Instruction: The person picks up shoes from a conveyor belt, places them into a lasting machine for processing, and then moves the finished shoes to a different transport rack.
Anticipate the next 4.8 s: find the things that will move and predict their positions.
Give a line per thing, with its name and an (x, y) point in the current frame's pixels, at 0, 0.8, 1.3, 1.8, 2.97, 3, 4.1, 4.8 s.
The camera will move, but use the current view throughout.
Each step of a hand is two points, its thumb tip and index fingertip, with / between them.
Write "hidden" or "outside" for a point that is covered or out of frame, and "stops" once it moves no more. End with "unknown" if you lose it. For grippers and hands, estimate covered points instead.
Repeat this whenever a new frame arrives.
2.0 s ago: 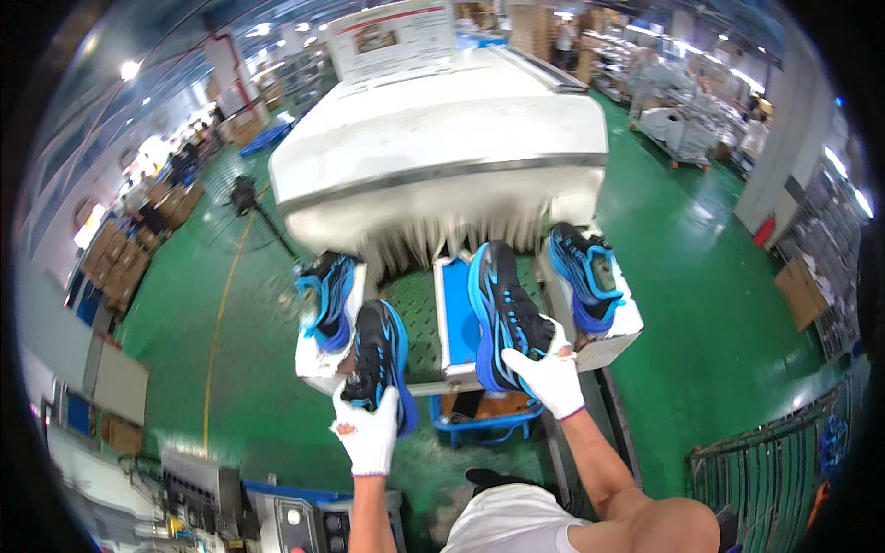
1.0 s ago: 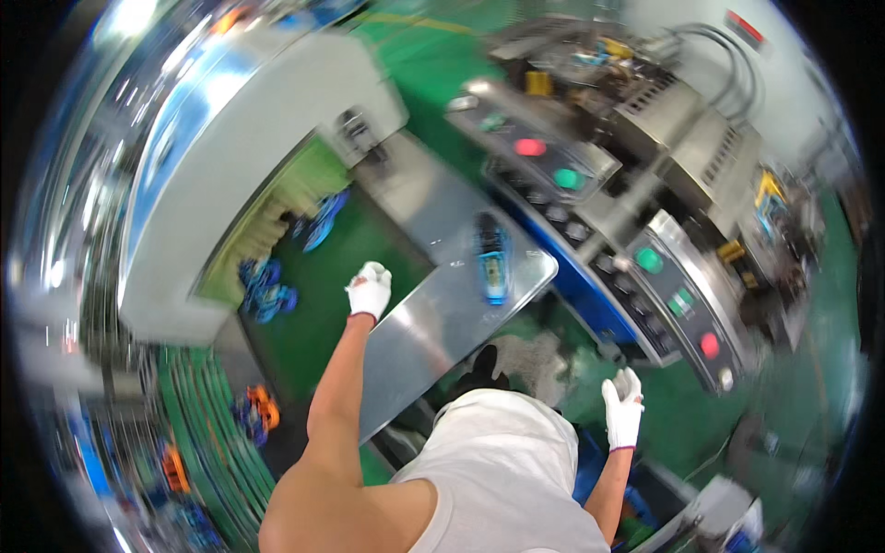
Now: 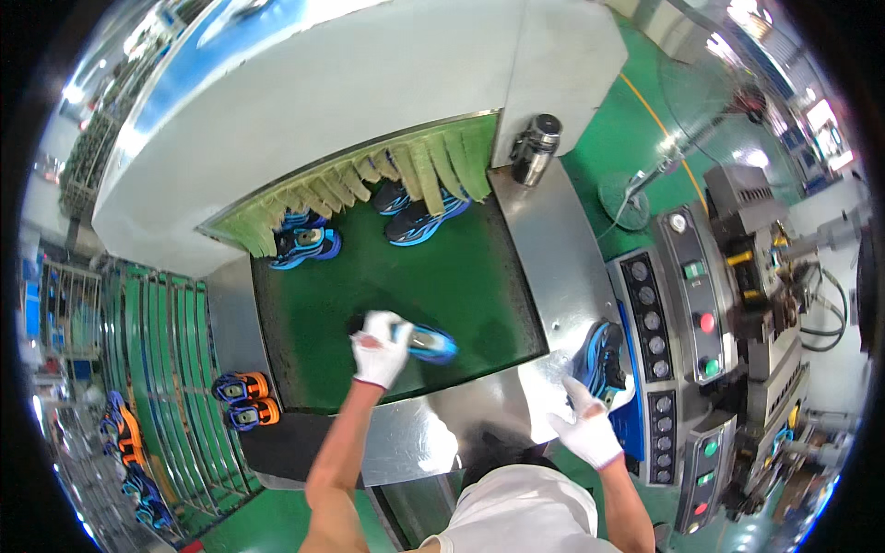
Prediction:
black and blue sneaker: (412, 340) (718, 525) (693, 538) (769, 464) (774, 435) stops
black and blue sneaker: hidden (779, 464) (754, 423) (762, 453) (588, 364) stops
black and blue sneaker: (425, 220) (425, 220) (425, 220) (425, 220) (425, 220) (425, 220) (639, 410) (765, 436)
left hand: (409, 325)/(399, 323) (757, 464)/(771, 441) (746, 424)/(750, 414) (739, 445)/(748, 421) (521, 344)/(499, 321) (496, 322)/(471, 298) (637, 429)/(658, 407) (760, 318)/(770, 300)
right hand: (551, 418)/(567, 381) (679, 531)/(683, 521) (655, 550)/(655, 545) (760, 468)/(756, 464) (674, 439)/(710, 417) (676, 441)/(711, 418) (628, 432)/(643, 393) (723, 466)/(725, 452)

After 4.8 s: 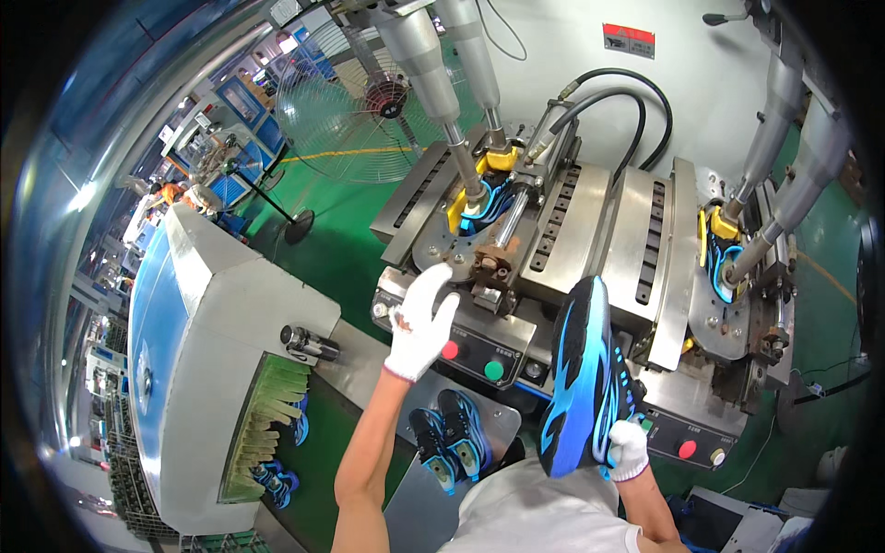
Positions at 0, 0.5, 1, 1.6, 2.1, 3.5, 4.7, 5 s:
black and blue sneaker: (433, 447) (433, 447) (433, 447) (433, 447) (433, 447) (435, 478) hidden hidden
black and blue sneaker: (592, 376) (588, 375) (575, 351) (461, 226) (502, 219) (470, 204) stops
black and blue sneaker: (487, 202) (487, 202) (472, 218) (356, 420) (404, 476) (394, 478) hidden hidden
left hand: (454, 299)/(446, 274) (483, 230)/(471, 208) (465, 208)/(437, 181) (362, 442)/(333, 437) (430, 496)/(402, 500) (407, 498)/(396, 486) unknown
right hand: (606, 430)/(599, 412) (592, 437)/(584, 422) (574, 398)/(569, 387) (465, 216)/(466, 214) (493, 219)/(499, 217) (442, 497)/(453, 488) unknown

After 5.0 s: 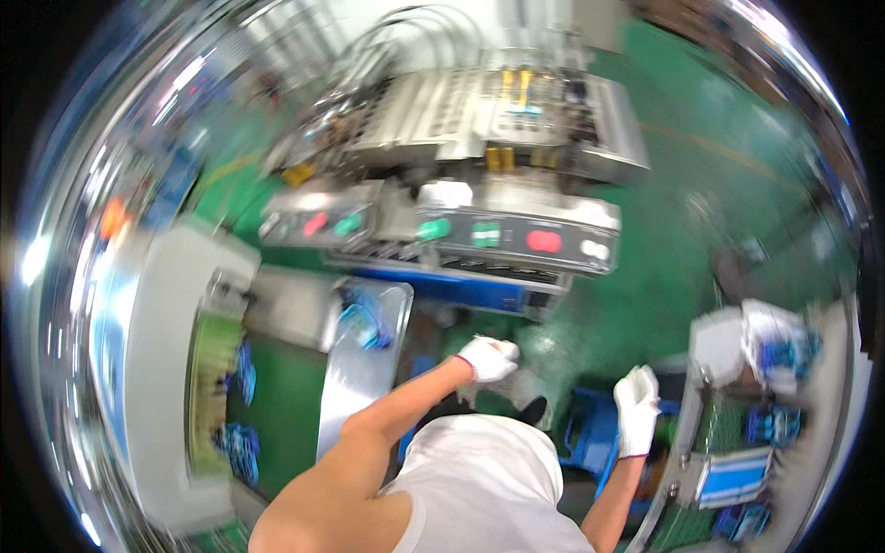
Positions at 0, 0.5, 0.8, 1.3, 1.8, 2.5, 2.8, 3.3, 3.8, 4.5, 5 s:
black and blue sneaker: (520, 101) (520, 101) (520, 101) (520, 101) (520, 101) (523, 139) (501, 118) (333, 382) (335, 346) stops
black and blue sneaker: (241, 453) (241, 453) (248, 466) (281, 418) (405, 295) (594, 265) (578, 188) (530, 139) (537, 111) stops
black and blue sneaker: (242, 371) (242, 371) (242, 371) (242, 371) (242, 371) (242, 371) (242, 371) (242, 371) (242, 371) (255, 377) (290, 380)
left hand: (514, 367)/(508, 360) (290, 470)/(280, 489) (257, 469)/(252, 477) (295, 427)/(290, 426) (394, 248)/(383, 202) (531, 138)/(519, 132) (492, 134)/(487, 132) (334, 412)/(324, 412) (371, 350)/(355, 361) (270, 384)/(258, 390) (308, 399)/(297, 382)
right hand: (623, 385)/(644, 366) (530, 367)/(539, 353) (525, 341)/(535, 334) (310, 420)/(302, 390) (419, 318)/(437, 293) (576, 328)/(592, 333) (576, 227)/(578, 240) (517, 139)/(530, 142) (459, 205)/(465, 163) (494, 333)/(497, 294) (320, 383)/(296, 353)

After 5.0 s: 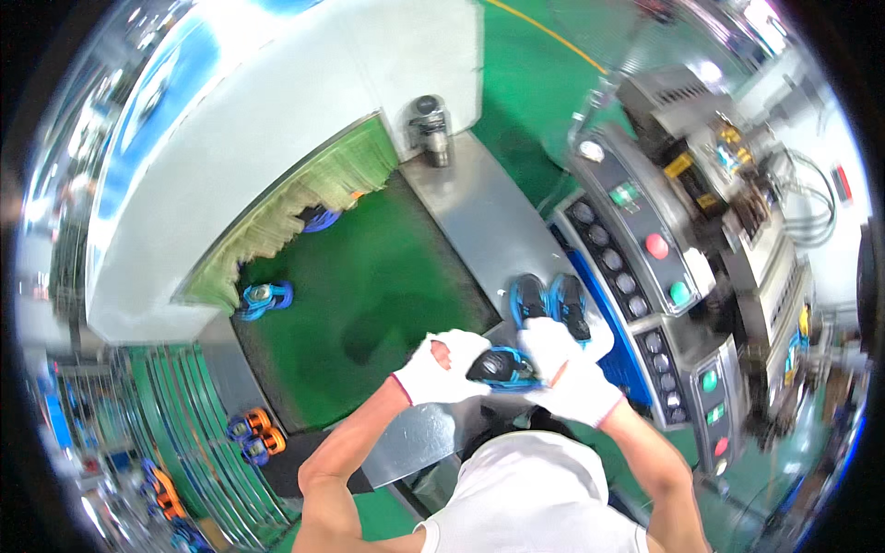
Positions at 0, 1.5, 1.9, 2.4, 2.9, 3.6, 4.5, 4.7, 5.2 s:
black and blue sneaker: (530, 301) (530, 301) (530, 301) (530, 301) (530, 301) (530, 301) (537, 317) (536, 338) (639, 509)
black and blue sneaker: (726, 155) (726, 155) (697, 157) (719, 156) (474, 330) (449, 369) (464, 358) (455, 350) (635, 466)
black and blue sneaker: (503, 368) (732, 327) (746, 341) (734, 314) (709, 184) (700, 168) (721, 155) stops
left hand: (486, 384)/(481, 349) (697, 190)/(699, 170) (697, 172)/(683, 148) (712, 148)/(689, 105) (463, 346)/(411, 338) (457, 384)/(429, 385) (470, 395)/(452, 377) (454, 374)/(434, 358) (591, 474)/(599, 443)
right hand: (527, 391)/(529, 336) (723, 382)/(725, 354) (740, 392)/(733, 355) (732, 351)/(734, 337) (703, 177)/(702, 183) (688, 169)/(708, 153) (528, 343)/(548, 344) (541, 360)/(546, 349) (613, 519)/(605, 515)

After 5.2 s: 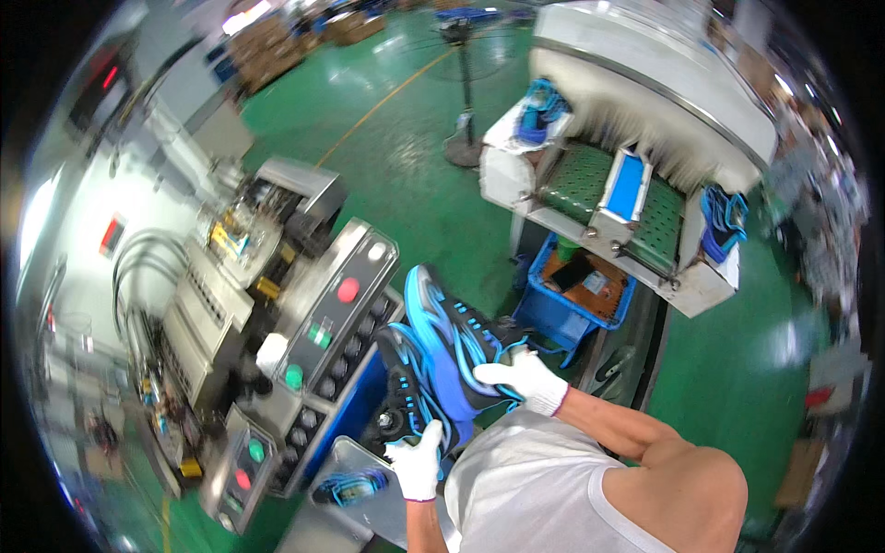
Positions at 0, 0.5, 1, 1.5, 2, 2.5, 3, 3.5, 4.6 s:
black and blue sneaker: (463, 339) (678, 206) (665, 169) hidden hidden hidden hidden hidden hidden
black and blue sneaker: (411, 387) (592, 148) (587, 142) hidden hidden hidden hidden hidden hidden
black and blue sneaker: (273, 189) (273, 189) (273, 189) (273, 189) (273, 189) (273, 189) (273, 189) (287, 221) (385, 505)
black and blue sneaker: outside outside outside outside outside (403, 552) (351, 310) (430, 243) (291, 205)
left hand: (438, 425)/(413, 418) (588, 174)/(567, 146) (543, 241)/(528, 218) outside outside outside (271, 318)/(238, 302) (293, 223)/(274, 235) (401, 506)/(399, 532)
right hand: (477, 377)/(489, 365) (664, 227)/(688, 237) (628, 169)/(644, 156) (452, 352)/(434, 335) (447, 303)/(433, 288) (414, 526)/(381, 522) (370, 322)/(364, 313) (452, 268)/(453, 254) (287, 215)/(294, 204)

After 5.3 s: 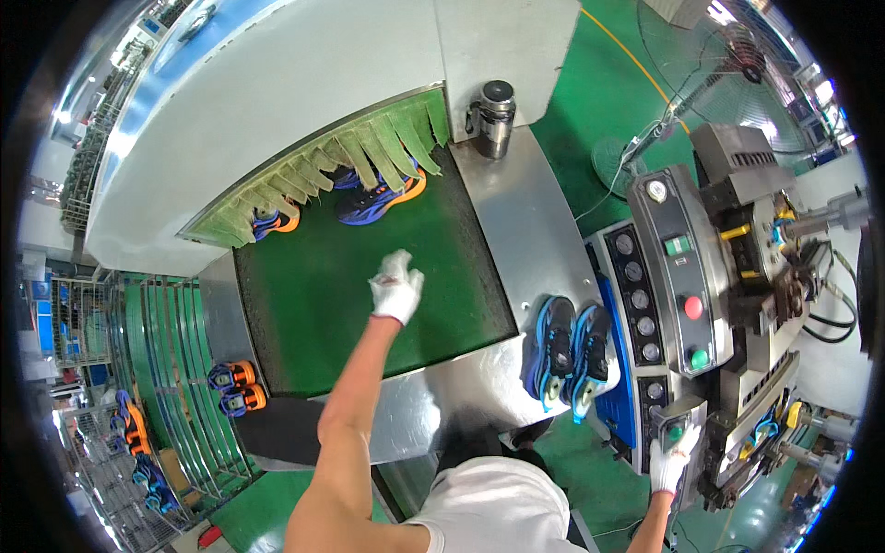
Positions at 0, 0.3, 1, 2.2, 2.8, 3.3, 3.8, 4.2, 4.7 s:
black and blue sneaker: (783, 242) (783, 242) (783, 242) (783, 242) (748, 234) (671, 252) (486, 358) (487, 356) (475, 361)
black, purple and orange sneaker: (380, 198) (397, 193) (536, 391) (747, 405) (733, 411) (766, 242) (728, 228) (757, 250) (756, 246)
left hand: (417, 273)/(405, 255) (390, 207)/(368, 180) (523, 410)/(527, 381) (749, 258)/(761, 237) (757, 230)/(755, 197) (630, 270)/(613, 225) (486, 388)/(450, 377) (502, 384)/(470, 372) (484, 389)/(462, 378)
right hand: (658, 447)/(694, 423) (609, 498)/(631, 487) (530, 411)/(543, 389) (727, 449)/(736, 414) (716, 452)/(723, 425) (771, 239)/(771, 233) (721, 221)/(723, 220) (748, 269)/(769, 254) (562, 369)/(598, 333)

